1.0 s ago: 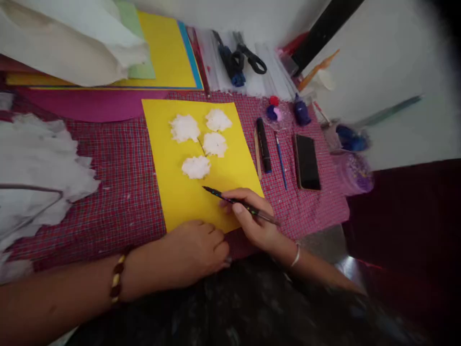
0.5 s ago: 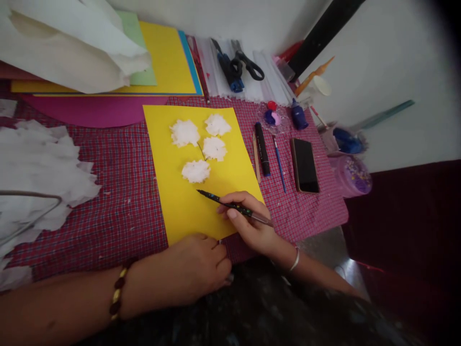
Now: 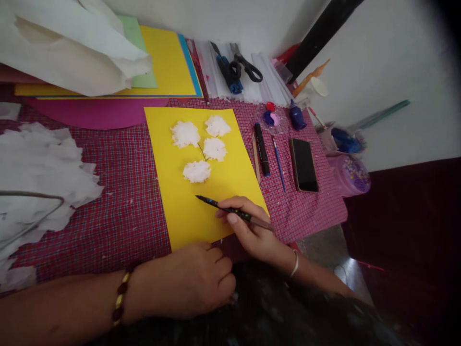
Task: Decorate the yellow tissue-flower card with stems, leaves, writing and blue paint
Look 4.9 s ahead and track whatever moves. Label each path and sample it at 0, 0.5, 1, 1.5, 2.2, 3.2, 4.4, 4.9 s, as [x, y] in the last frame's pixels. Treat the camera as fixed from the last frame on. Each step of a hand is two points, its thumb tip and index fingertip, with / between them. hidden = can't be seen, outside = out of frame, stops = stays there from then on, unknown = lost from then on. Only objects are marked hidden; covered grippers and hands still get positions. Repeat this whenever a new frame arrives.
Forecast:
thin black brush pen with grey end: [235, 212] [251, 186] [232, 201] [232, 200] [233, 208] [231, 216] [227, 221] [224, 223]
small grey pen cap: [233, 298] [226, 255] [227, 259] [229, 259] [229, 293] hidden [232, 316] [233, 315]
left hand: [229, 293]/[218, 286] [231, 259]/[216, 256] [231, 263]/[216, 258] [232, 263]/[217, 257] [235, 295]/[212, 281] [236, 325]/[211, 318] [236, 313]/[215, 302] [235, 309]/[216, 298]
right hand: [227, 215]/[218, 207] [242, 189]/[235, 181] [224, 203]/[215, 196] [223, 203]/[215, 194] [223, 210]/[214, 207] [228, 214]/[220, 217] [216, 225]/[210, 223] [215, 227]/[206, 224]

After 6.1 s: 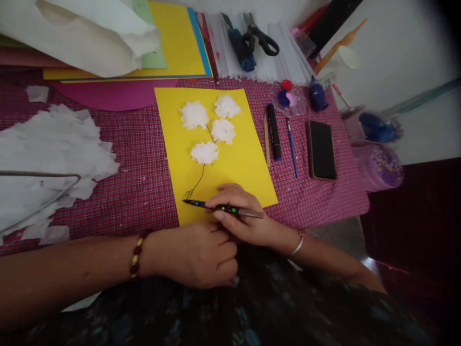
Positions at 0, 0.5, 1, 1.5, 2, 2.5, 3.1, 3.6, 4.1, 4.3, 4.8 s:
thin black brush pen with grey end: [224, 208] [224, 209] [269, 157] [255, 138] [256, 135] [257, 138] [254, 133] [254, 135] [255, 136] [256, 141] [257, 167]
small grey pen cap: [235, 280] [233, 280] [143, 162] [165, 109] hidden hidden [128, 100] [130, 98] [133, 102] [133, 107] [136, 109]
left hand: [238, 275]/[221, 266] [238, 279]/[220, 267] [169, 163]/[169, 183] [172, 115]/[173, 138] [172, 128]/[174, 153] [126, 97]/[140, 124] [138, 102]/[146, 120] [146, 102]/[148, 121] [161, 117]/[150, 122] [164, 121]/[151, 120] [165, 125]/[156, 119]
right hand: [214, 214]/[205, 212] [214, 216]/[206, 215] [267, 152]/[257, 156] [250, 128]/[252, 135] [251, 125]/[253, 134] [259, 123]/[255, 136] [248, 130]/[245, 133] [246, 133]/[242, 134] [252, 127]/[249, 135] [252, 130]/[250, 140] [251, 168]/[245, 168]

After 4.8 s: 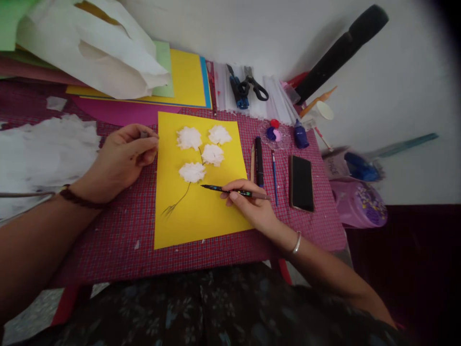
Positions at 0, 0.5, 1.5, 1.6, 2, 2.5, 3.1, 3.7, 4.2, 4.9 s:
thin black brush pen with grey end: [235, 192] [235, 186] [219, 220] [235, 217] [241, 219] [236, 214] [218, 214] [206, 208] [216, 201] [275, 154]
small grey pen cap: [137, 129] [139, 130] [161, 149] [172, 164] [196, 201] [197, 207] [185, 218] [167, 210] [190, 201] [270, 140]
left hand: [160, 145]/[153, 138] [153, 136]/[157, 128] [163, 146]/[164, 156] [177, 171]/[177, 169] [193, 204]/[195, 202] [191, 206]/[199, 202] [197, 206]/[211, 205] [181, 189]/[193, 201] [191, 197]/[190, 194] [150, 143]/[150, 146]
right hand: [229, 193]/[225, 191] [231, 185]/[228, 186] [216, 229]/[211, 222] [237, 226]/[232, 219] [249, 224]/[240, 218] [244, 220]/[235, 218] [226, 222]/[217, 218] [200, 217]/[191, 214] [215, 213]/[208, 208] [275, 162]/[268, 158]

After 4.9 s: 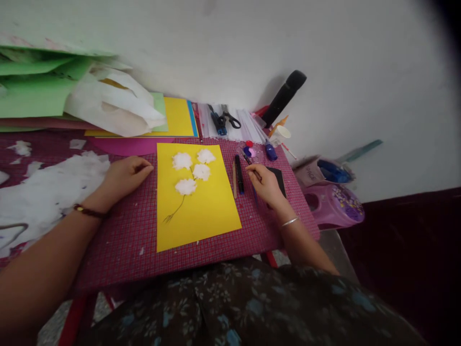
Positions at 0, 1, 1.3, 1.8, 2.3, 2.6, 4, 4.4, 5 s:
thin black brush pen with grey end: [251, 168] [215, 212] [243, 149] [244, 155] [230, 160] stops
small grey pen cap: [244, 158] [190, 200] [236, 139] [241, 146] hidden hidden hidden hidden [222, 149]
thick black dual-tip blue marker: [239, 174] [239, 174] [239, 174] [239, 174] [239, 171] [241, 166] [269, 160] [257, 164] [237, 177]
left hand: [151, 168]/[151, 170] [177, 211]/[189, 196] [168, 192]/[175, 181] [163, 177]/[161, 171] stops
right hand: [250, 174]/[245, 171] [222, 226]/[211, 226] [243, 167]/[236, 164] [246, 165]/[242, 155] [239, 178]/[233, 170] [242, 176]/[235, 168] [263, 159]/[264, 161] [252, 166]/[254, 165] [235, 178]/[232, 179]

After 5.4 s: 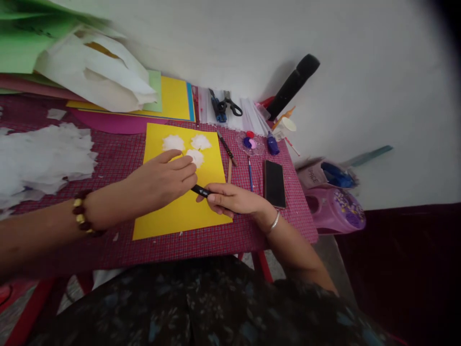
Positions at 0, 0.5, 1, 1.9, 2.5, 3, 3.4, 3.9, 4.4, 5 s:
thick black dual-tip blue marker: [205, 193] [196, 197] [205, 201] [105, 164] [176, 184] [179, 191] [190, 189] [189, 170] [193, 148] [215, 123]
black marker cap with blue end: hidden hidden [224, 212] [213, 185] [215, 183] [214, 191] [210, 193] [161, 157] [178, 124] [204, 97]
black marker cap: hidden hidden hidden hidden hidden hidden hidden [212, 180] [211, 176] [228, 147]
left hand: [188, 180]/[190, 184] [178, 183]/[170, 195] [180, 185]/[180, 192] [118, 167]/[102, 173] [192, 188]/[180, 194] [187, 194]/[177, 195] [182, 185]/[181, 187] [200, 171]/[196, 178] [211, 138]/[211, 168] [222, 107]/[225, 135]
right hand: [206, 199]/[200, 204] [202, 207]/[201, 211] [197, 189]/[193, 203] [207, 191]/[211, 193] [206, 187]/[209, 188] [203, 196]/[204, 195] [201, 197]/[204, 198] [211, 183]/[217, 190] [207, 182]/[209, 187] [226, 149]/[225, 164]

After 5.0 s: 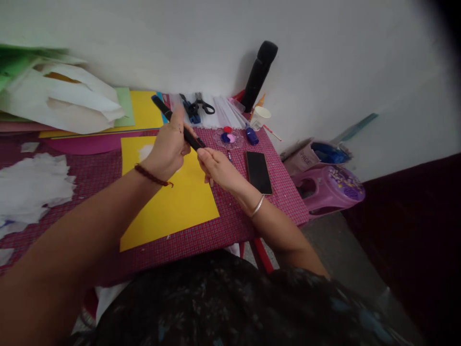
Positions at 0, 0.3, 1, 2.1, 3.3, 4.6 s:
thick black dual-tip blue marker: [180, 126] [116, 89] [161, 176] [240, 134] [217, 142] [199, 152]
black marker cap with blue end: [158, 103] [84, 77] [179, 148] [250, 132] [237, 136] [212, 153]
black marker cap: [200, 146] [211, 165] hidden [227, 167] [227, 167] hidden
left hand: [181, 108]/[191, 135] [115, 61]/[143, 93] [175, 147]/[167, 184] unknown
right hand: [194, 148]/[198, 162] [207, 165]/[212, 168] [165, 158]/[173, 166] [237, 131]/[237, 133] [221, 132]/[221, 140] [197, 155]/[194, 151]

